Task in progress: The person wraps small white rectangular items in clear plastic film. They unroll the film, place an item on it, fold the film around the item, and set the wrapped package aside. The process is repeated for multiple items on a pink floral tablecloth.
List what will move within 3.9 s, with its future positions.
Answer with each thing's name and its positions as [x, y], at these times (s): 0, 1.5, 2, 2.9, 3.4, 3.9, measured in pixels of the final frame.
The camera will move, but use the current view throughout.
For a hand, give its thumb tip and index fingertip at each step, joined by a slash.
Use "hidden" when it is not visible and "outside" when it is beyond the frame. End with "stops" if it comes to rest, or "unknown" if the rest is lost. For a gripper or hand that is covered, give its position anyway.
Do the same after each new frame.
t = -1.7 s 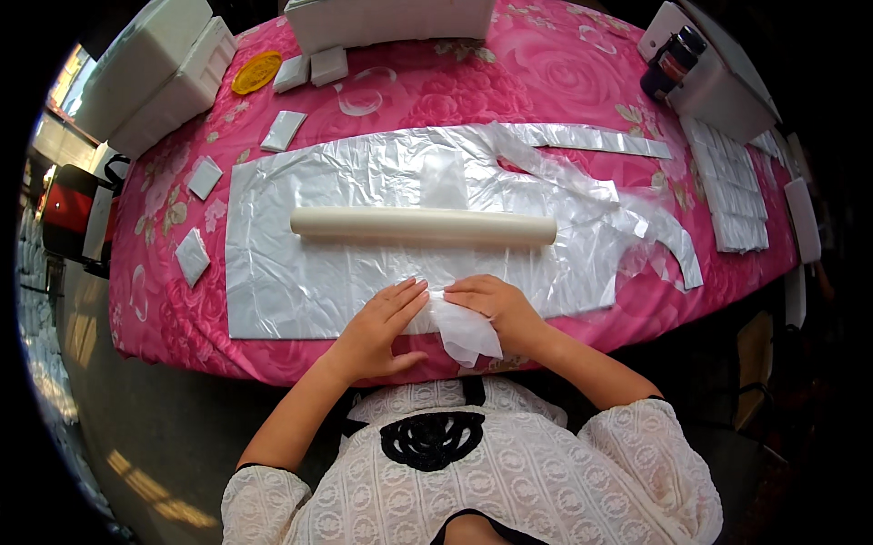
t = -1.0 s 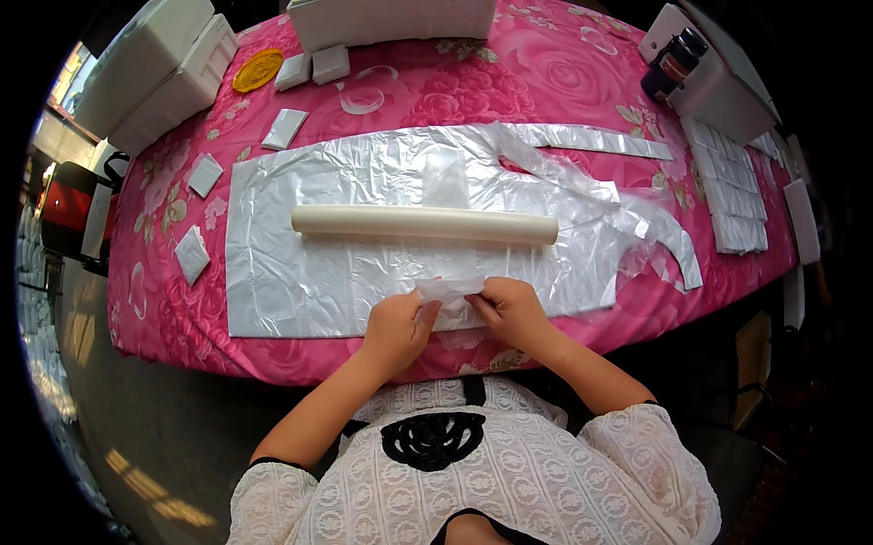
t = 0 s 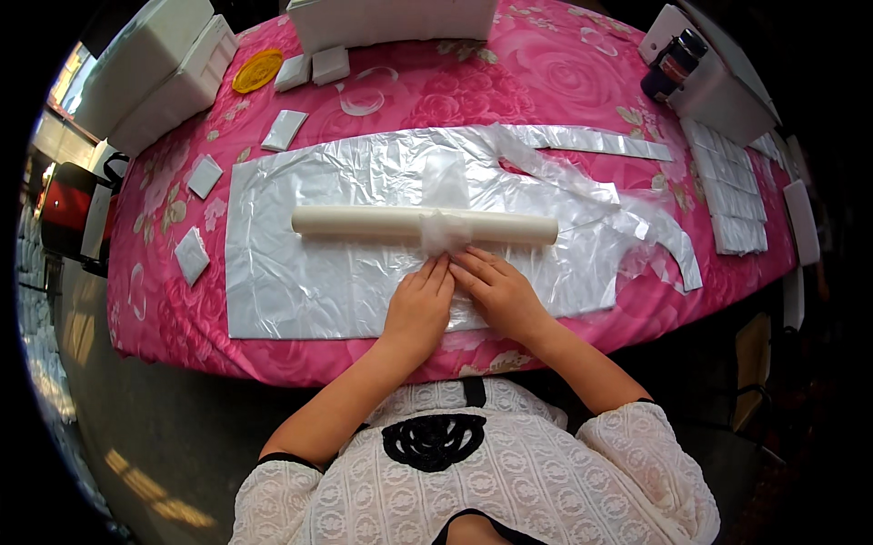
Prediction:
folded translucent plastic apron: [445, 248] [449, 272] [454, 267] [466, 318] [436, 310] [434, 316]
left hand: [442, 299]/[448, 268] [443, 280]/[412, 240] [461, 303]/[464, 261] [463, 381]/[465, 319] [393, 317]/[417, 303] [398, 316]/[421, 304]
right hand: [472, 292]/[456, 265] [468, 272]/[478, 277] [470, 263]/[481, 282] [488, 306]/[495, 278] [482, 285]/[460, 283] [455, 313]/[448, 298]

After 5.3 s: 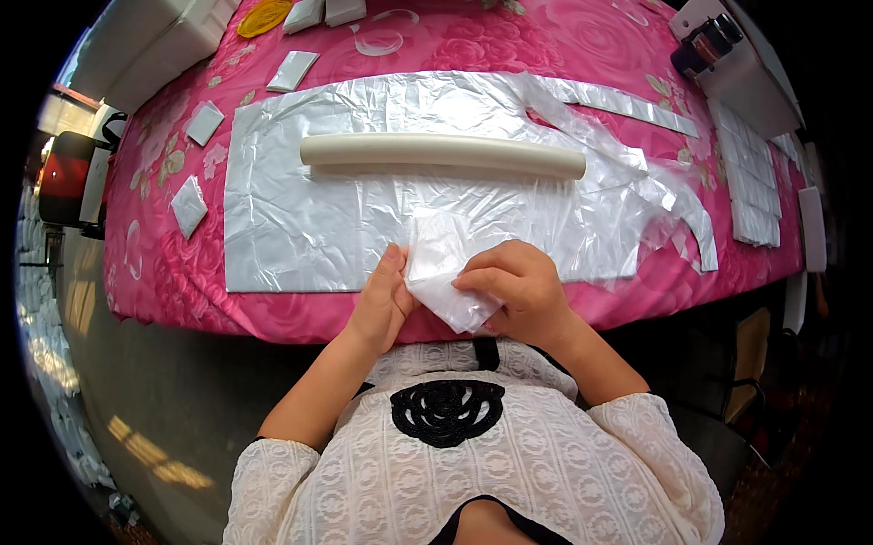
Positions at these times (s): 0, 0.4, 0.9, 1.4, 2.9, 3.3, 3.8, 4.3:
folded translucent plastic apron: [445, 272] [438, 286] [458, 258] [411, 260] [424, 251] [424, 253] [427, 279] [431, 281]
left hand: [418, 257]/[432, 243] [427, 273]/[432, 251] [444, 297]/[444, 273] [387, 255]/[362, 207] [433, 327]/[439, 281] [418, 309]/[441, 275] [416, 312]/[430, 283] [413, 311]/[422, 287]
right hand: [475, 297]/[464, 284] [475, 267]/[482, 226] [493, 203]/[488, 192] [465, 321]/[458, 304] [462, 267]/[442, 249] [463, 262]/[443, 245] [459, 280]/[443, 271] [460, 296]/[442, 282]

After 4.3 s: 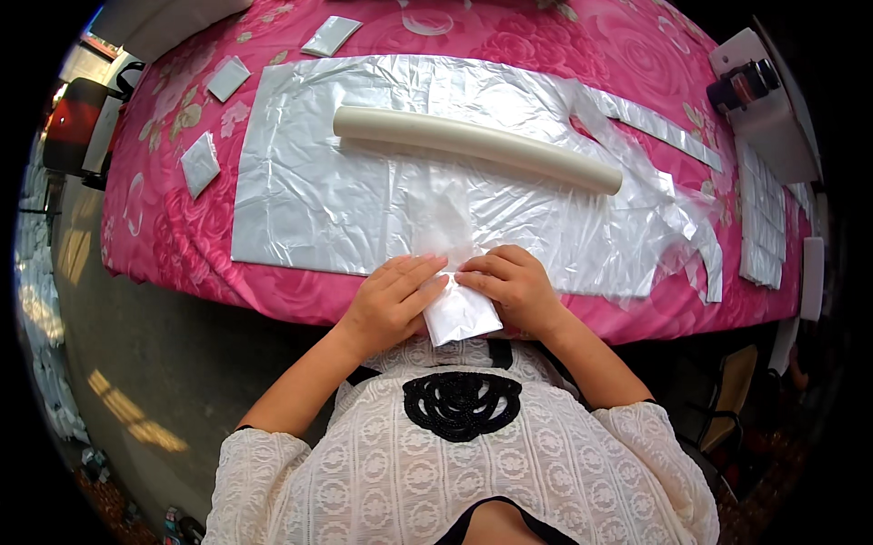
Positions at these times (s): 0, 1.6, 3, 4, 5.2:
folded translucent plastic apron: [452, 275] [450, 268] [457, 235] [441, 215] [203, 150]
left hand: [429, 303]/[443, 280] [423, 302]/[440, 287] [467, 253]/[449, 185] [376, 339]/[385, 330] [329, 212]/[329, 173]
right hand: [478, 293]/[463, 277] [480, 285]/[473, 281] [459, 221]/[470, 233] [399, 234]/[402, 178] [504, 171]/[522, 125]

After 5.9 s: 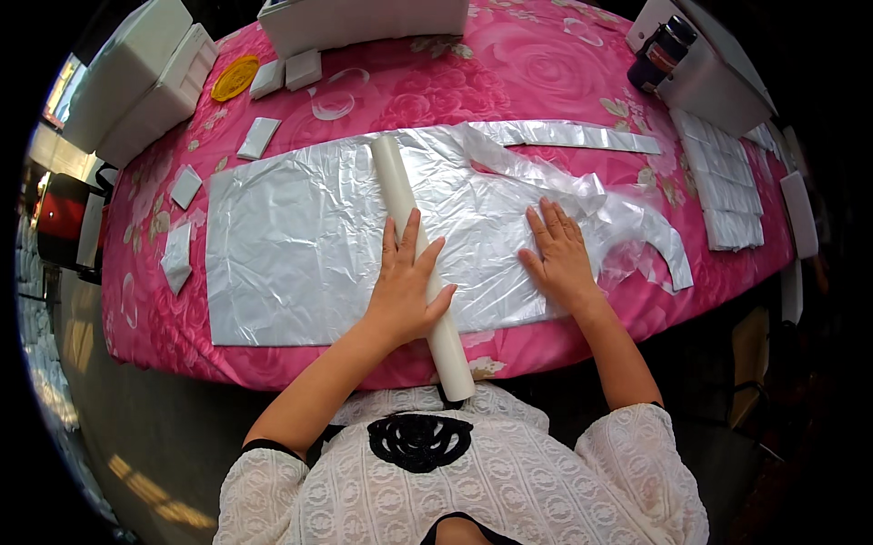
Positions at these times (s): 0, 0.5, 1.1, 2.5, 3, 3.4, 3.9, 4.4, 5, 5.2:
thin clear plastic apron sheet: [450, 232] [455, 232] [448, 227] [467, 227] [466, 229] [475, 265] [452, 279] [452, 281] [456, 289] [457, 288]
left hand: [448, 288]/[440, 241] [450, 286]/[444, 243] [452, 293]/[444, 249] [456, 285]/[448, 248] [460, 281]/[451, 247] [464, 296]/[462, 274] [430, 297]/[432, 290] [426, 293]/[417, 298] [452, 329]/[441, 301] [452, 333]/[443, 306]
right hand: [523, 252]/[533, 211] [592, 199]/[598, 186] [470, 165]/[482, 136] [595, 219]/[606, 194] [614, 234]/[618, 233] [455, 340]/[452, 299] [442, 324]/[446, 294] [484, 294]/[490, 282] [465, 293]/[467, 284] [460, 291]/[459, 281]

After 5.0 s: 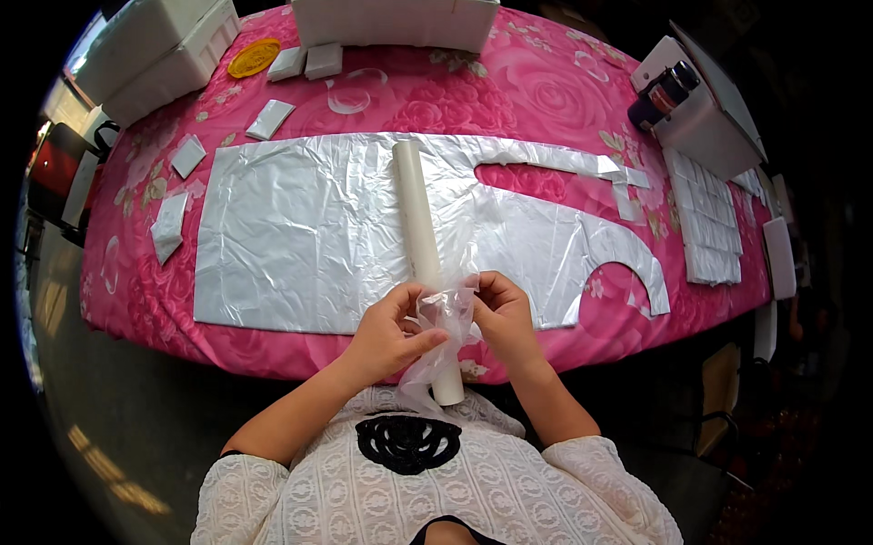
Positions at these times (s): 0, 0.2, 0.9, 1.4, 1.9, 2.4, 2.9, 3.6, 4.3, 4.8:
white plastic rolling tube: [428, 268] [428, 268] [428, 268] [421, 269] [433, 259] [446, 259] stops
thin clear plastic apron sheet: [453, 289] [454, 288] [480, 267] [450, 267] [413, 262] [408, 252] [411, 238] [413, 233] stops
left hand: [444, 328]/[434, 301] [443, 332]/[435, 307] [362, 297]/[372, 296] [355, 289]/[364, 289] [288, 275]/[294, 278] [338, 266]/[345, 241] [434, 292]/[426, 243] stops
right hand: [459, 295]/[461, 287] [455, 292]/[455, 283] [658, 256]/[672, 247] [424, 362]/[459, 346] [446, 353]/[475, 323] [447, 350]/[476, 326] [447, 344]/[473, 333] [432, 153]/[437, 134] [443, 217]/[462, 211] [419, 137]/[424, 129]

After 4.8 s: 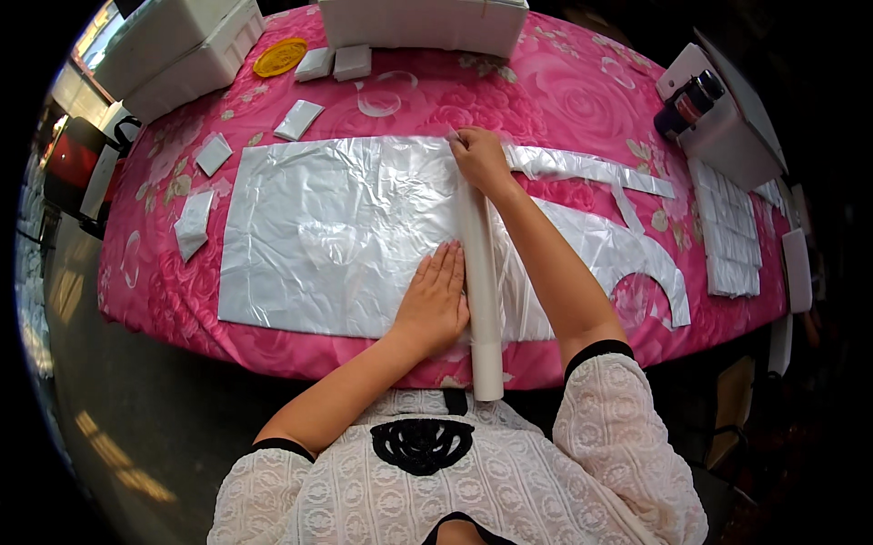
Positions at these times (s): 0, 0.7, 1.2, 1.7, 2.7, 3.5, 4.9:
white plastic rolling tube: [480, 267] [480, 267] [481, 268] [481, 268] [481, 268] [448, 267] [312, 277]
thin clear plastic apron sheet: [439, 236] [440, 236] [442, 236] [431, 239] [426, 249] [410, 243] [320, 230]
left hand: [462, 299]/[458, 250] [463, 299]/[458, 250] [463, 300]/[458, 252] [462, 290]/[459, 248] [463, 298]/[457, 250] [363, 316]/[386, 306] [324, 374]/[310, 337]
right hand: [449, 143]/[454, 134] [458, 166]/[475, 131] [480, 138]/[472, 137] [361, 341]/[360, 315] [492, 308]/[492, 276] [423, 333]/[409, 304] [298, 295]/[294, 242]

